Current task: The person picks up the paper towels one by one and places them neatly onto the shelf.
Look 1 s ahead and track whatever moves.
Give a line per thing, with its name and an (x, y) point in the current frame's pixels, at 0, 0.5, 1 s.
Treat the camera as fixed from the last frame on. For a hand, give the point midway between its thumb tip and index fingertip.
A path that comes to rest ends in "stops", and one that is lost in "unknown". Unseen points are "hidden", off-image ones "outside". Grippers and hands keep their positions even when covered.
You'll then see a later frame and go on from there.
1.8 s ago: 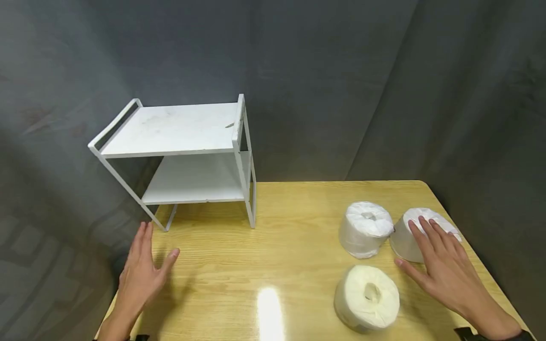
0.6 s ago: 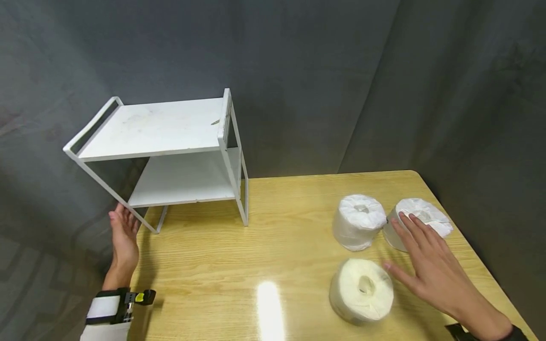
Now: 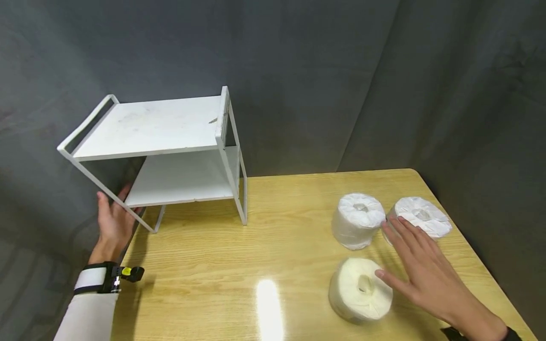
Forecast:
left hand: (112, 189) (117, 179) (121, 176)
right hand: (385, 250) (372, 263) (355, 277)

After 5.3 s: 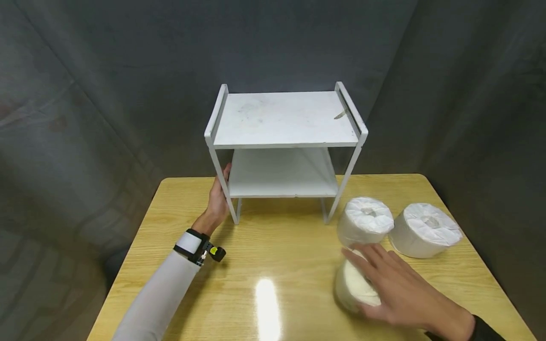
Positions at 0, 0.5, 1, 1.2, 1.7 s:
cream paper roll with cartoon wrapper: (364, 282) (365, 279) (368, 273) (369, 271) (376, 263)
right hand: (354, 279) (357, 273) (358, 267) (359, 265) (363, 260)

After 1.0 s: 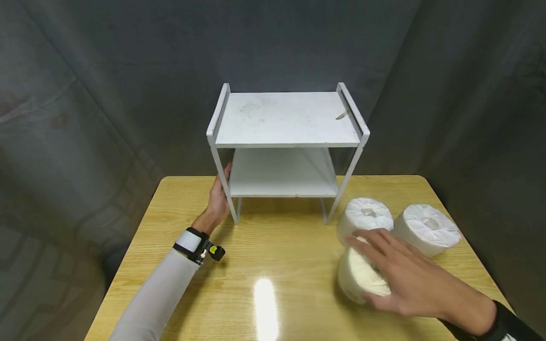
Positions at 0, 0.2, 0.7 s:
cream paper roll with cartoon wrapper: (369, 273) (370, 271) (377, 263)

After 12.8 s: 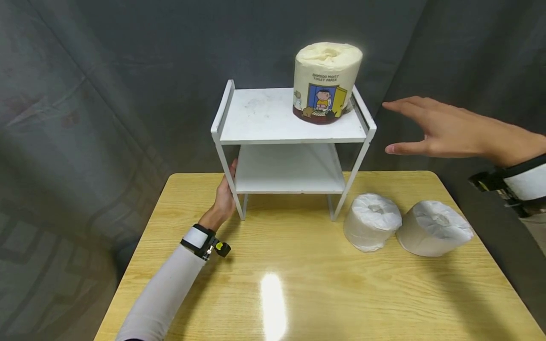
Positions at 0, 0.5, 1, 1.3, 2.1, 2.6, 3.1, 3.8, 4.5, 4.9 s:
right hand: (394, 124) (386, 141) (378, 164) (371, 177) (360, 202) (357, 209) (358, 214) (358, 214) (359, 217) (361, 218)

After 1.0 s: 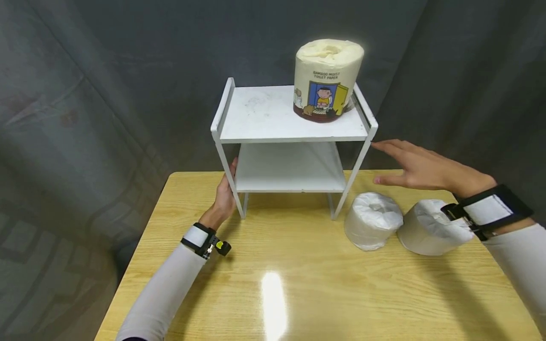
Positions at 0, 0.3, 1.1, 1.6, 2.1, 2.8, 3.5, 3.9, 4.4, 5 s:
white wrapped paper roll: (373, 222) (373, 222) (373, 222) (373, 222) (370, 222) (369, 222) (370, 226) (372, 229) (372, 232) (369, 238)
right hand: (379, 163) (372, 176) (361, 201) (358, 208) (359, 213) (359, 213) (360, 216) (362, 217) (362, 220) (358, 225)

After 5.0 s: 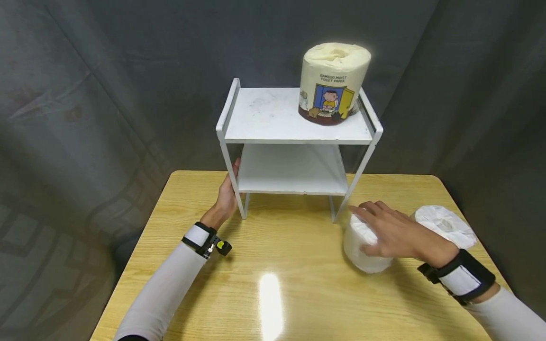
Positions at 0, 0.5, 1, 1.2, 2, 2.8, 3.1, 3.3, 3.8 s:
white wrapped paper roll: (371, 242) (362, 245) (352, 245) (346, 239) (329, 208) (314, 190) (311, 185) (308, 181) (301, 178)
right hand: (360, 228) (349, 234) (338, 234) (332, 229) (315, 198) (300, 179) (298, 174) (295, 172) (286, 165)

